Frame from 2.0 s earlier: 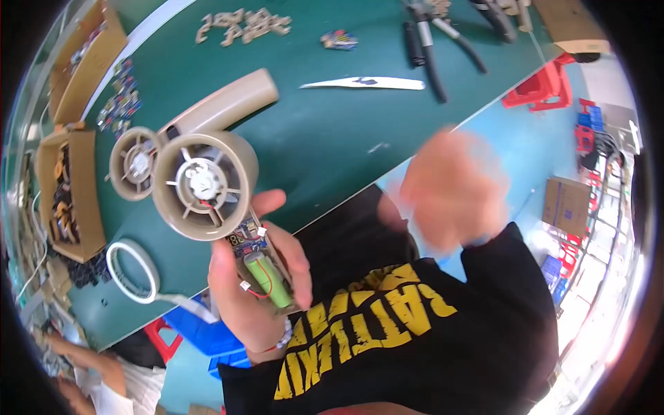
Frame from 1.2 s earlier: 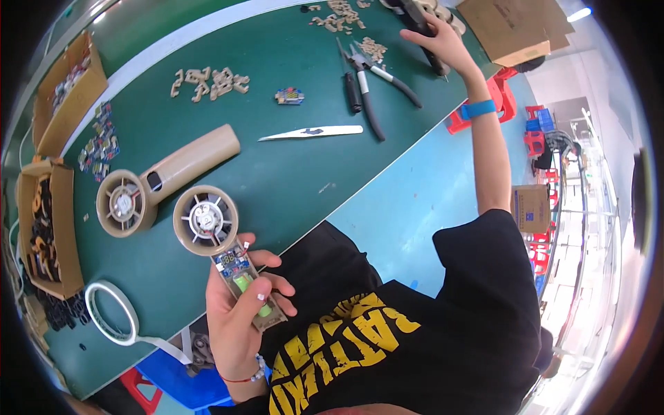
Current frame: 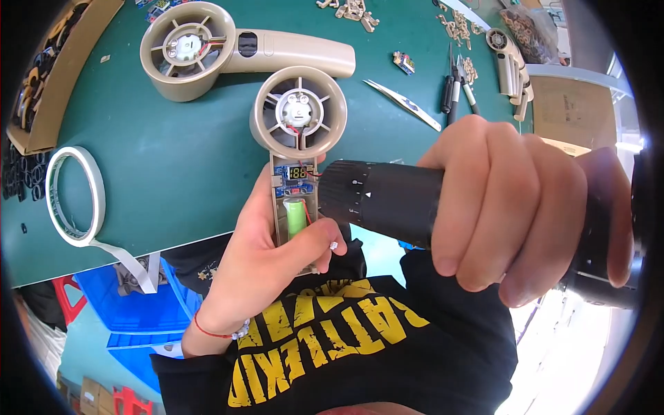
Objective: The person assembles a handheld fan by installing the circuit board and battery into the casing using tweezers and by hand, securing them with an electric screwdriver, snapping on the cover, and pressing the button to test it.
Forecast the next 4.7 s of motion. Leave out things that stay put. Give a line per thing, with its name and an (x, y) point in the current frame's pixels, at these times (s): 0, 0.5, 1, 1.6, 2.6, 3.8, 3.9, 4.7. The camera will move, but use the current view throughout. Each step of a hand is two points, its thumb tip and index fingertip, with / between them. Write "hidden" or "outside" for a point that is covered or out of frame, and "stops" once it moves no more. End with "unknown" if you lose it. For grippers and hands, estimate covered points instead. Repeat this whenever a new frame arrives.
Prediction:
open beige fan casing with green battery: (297, 166) (300, 165) (297, 162) (293, 152) (292, 133) (245, 144) (244, 144) (295, 108)
black electric screwdriver: (472, 216) (469, 213) (475, 241) (566, 177) (514, 70) (517, 96) stops
small blue circuit board: (295, 179) (299, 181) (297, 177) (291, 160) (293, 149) (244, 161) (244, 160) hidden
left hand: (333, 226)/(316, 159) (341, 226)/(323, 158) (338, 215)/(317, 152) (334, 203)/(328, 131) (327, 176)/(311, 150) (265, 191)/(220, 155) (266, 190)/(220, 153) (274, 193)/(253, 134)
right hand: (579, 297)/(609, 283) (589, 300)/(603, 294) (571, 319)/(562, 314) (624, 237)/(621, 186) (504, 86)/(510, 77) (295, 167)/(279, 144) (295, 162)/(277, 141) (292, 176)/(262, 143)

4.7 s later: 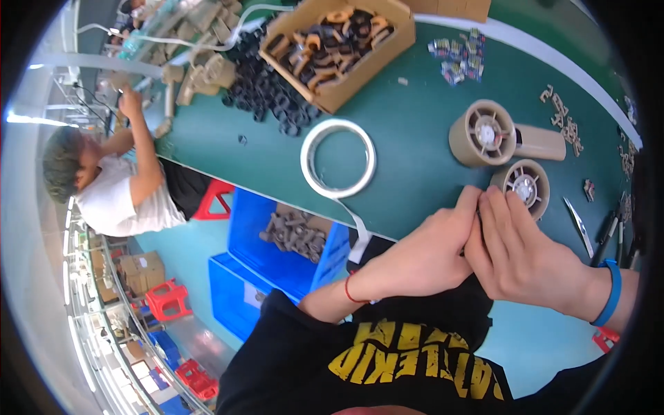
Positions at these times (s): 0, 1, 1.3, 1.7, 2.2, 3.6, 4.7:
open beige fan casing with green battery: (516, 197) (489, 224) (489, 227) (491, 231) (485, 236) (484, 226) (486, 213)
left hand: (475, 246)/(482, 199) (492, 239)/(477, 218) (494, 246)/(477, 238) (497, 250)/(482, 245) (490, 252)/(472, 256) (477, 242)/(471, 207) (457, 225)/(471, 196)
right hand: (494, 241)/(490, 210) (516, 232)/(511, 212) (509, 234)/(504, 212) (508, 237)/(501, 214) (505, 245)/(503, 221) (497, 232)/(504, 208) (494, 221)/(503, 177)

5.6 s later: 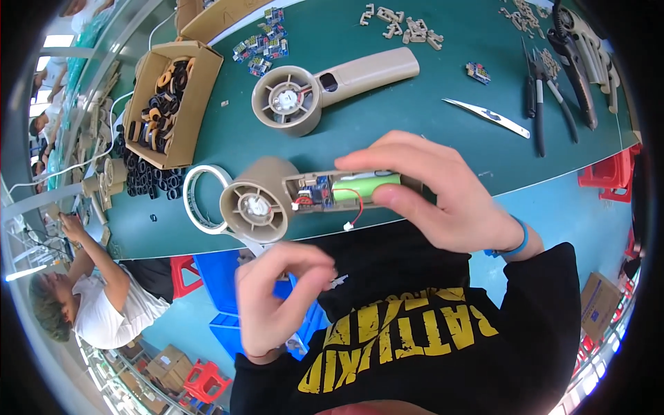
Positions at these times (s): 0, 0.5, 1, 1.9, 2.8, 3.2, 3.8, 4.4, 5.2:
open beige fan casing with green battery: (306, 195) (341, 193) (364, 192) (372, 185) (356, 193) (342, 179) (346, 184) (346, 187) (349, 189)
small blue circuit board: (314, 191) (333, 196) (356, 195) (363, 187) (346, 195) (326, 185) (326, 181) (333, 184) (338, 199)
left hand: (320, 272)/(306, 250) (346, 210)/(320, 182) (361, 207)/(337, 176) (370, 205)/(333, 180) (354, 210)/(330, 182) (318, 198)/(312, 173) (326, 196)/(330, 166) (329, 198)/(337, 167) (332, 207)/(340, 174)
right hand: (375, 198)/(345, 168) (392, 192)/(352, 168) (397, 211)/(368, 168) (395, 204)/(372, 163) (387, 210)/(367, 167) (368, 200)/(352, 157) (368, 208)/(353, 164) (373, 209)/(357, 168) (373, 211)/(355, 167)

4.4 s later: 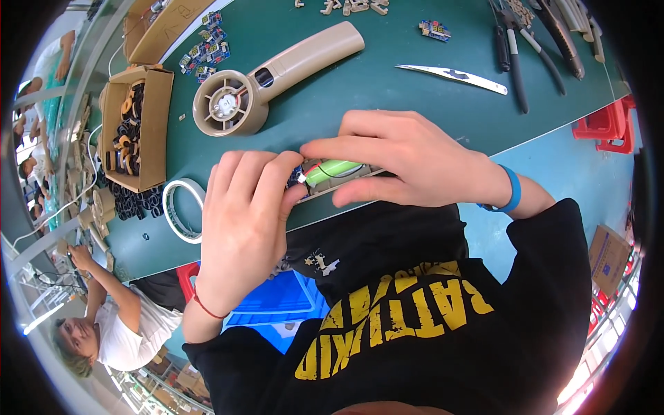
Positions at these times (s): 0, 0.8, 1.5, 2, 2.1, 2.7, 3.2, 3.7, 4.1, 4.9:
open beige fan casing with green battery: (309, 177) (312, 180) (312, 171) (302, 191) (302, 186) (309, 188) (307, 183) (304, 186) (302, 185) (297, 150)
small blue circuit board: (296, 176) (300, 191) (303, 195) (158, 184) (137, 166) (160, 213) (176, 151) hidden hidden hidden
small blue circuit board: hidden hidden hidden hidden hidden hidden hidden (191, 76) (180, 114) (245, 222)
left hand: (296, 190)/(295, 159) (297, 200)/(297, 167) (302, 210)/(297, 181) (180, 194)/(141, 158) (135, 165)/(126, 146) (163, 224)/(153, 195) (174, 164)/(168, 139) (184, 83)/(181, 77) (165, 122)/(175, 110) (239, 235)/(248, 207)
right hand: (339, 195)/(316, 157) (341, 197)/(315, 155) (340, 189)/(314, 149) (355, 197)/(321, 157) (354, 194)/(321, 154) (363, 196)/(330, 153) (358, 191)/(325, 150) (357, 194)/(324, 154) (353, 188)/(324, 147) (355, 166)/(332, 116)

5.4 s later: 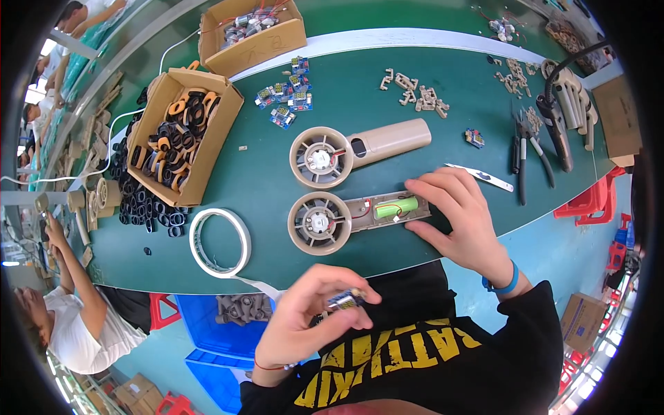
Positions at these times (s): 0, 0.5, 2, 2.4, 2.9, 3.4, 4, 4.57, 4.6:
open beige fan casing with green battery: (355, 216) (347, 219) (331, 215) stops
silver tweezers: (482, 176) (482, 176) (482, 176) (482, 176) (493, 181) (390, 259) (393, 253) (386, 260) (386, 260)
small blue circuit board: hidden (329, 302) (321, 293) hidden hidden hidden hidden (316, 295) (316, 295)
small blue circuit board: (343, 302) (361, 276) (349, 266) (348, 258) (347, 266) (338, 257) stops
left hand: (347, 308)/(356, 276) (367, 288)/(375, 258) (353, 277)/(351, 251) (348, 272)/(342, 240) (347, 278)/(345, 246) (343, 267)/(336, 239) (338, 262)/(331, 237) stops
right hand: (414, 227)/(411, 188) (419, 232)/(410, 193) (440, 198)/(437, 190) (404, 262)/(407, 250) (486, 180)/(484, 172) (401, 269)/(396, 252) (397, 270)/(400, 257) (391, 273)/(385, 250) (389, 274)/(384, 250)

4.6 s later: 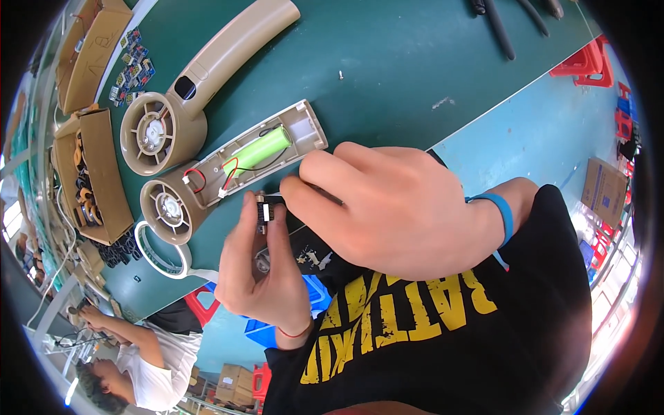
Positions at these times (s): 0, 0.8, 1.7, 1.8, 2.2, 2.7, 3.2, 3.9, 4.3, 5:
open beige fan casing with green battery: (218, 176) (218, 176) (218, 176) (218, 176) (218, 176) (218, 176) (218, 176) (264, 192) (271, 192) (280, 167)
silver tweezers: (324, 193) (324, 196) (387, 154) (412, 107) (408, 70) (402, 72) (417, 28) (416, 40) stops
small blue circuit board: (265, 212) (273, 210) (255, 245) (238, 264) (124, 174) hidden hidden hidden hidden hidden
small blue circuit board: outside outside outside outside outside outside outside outside (404, 105) (346, 45)
left hand: (276, 216)/(249, 196) (288, 228)/(250, 209) (256, 257)/(229, 229) (236, 275)/(215, 247) (129, 183)/(117, 167) (134, 169)/(122, 142) (255, 236)/(184, 204) (272, 217)/(234, 196) (295, 229)/(232, 190) (144, 195)/(120, 179)
right hand: (336, 209)/(307, 186) (317, 215)/(294, 194) (355, 151)/(351, 129) (382, 107)/(378, 86) (386, 67)/(382, 52) (384, 73)/(380, 56) (421, 41)/(402, 15) outside (397, 117)/(368, 97) (336, 70)/(305, 65)

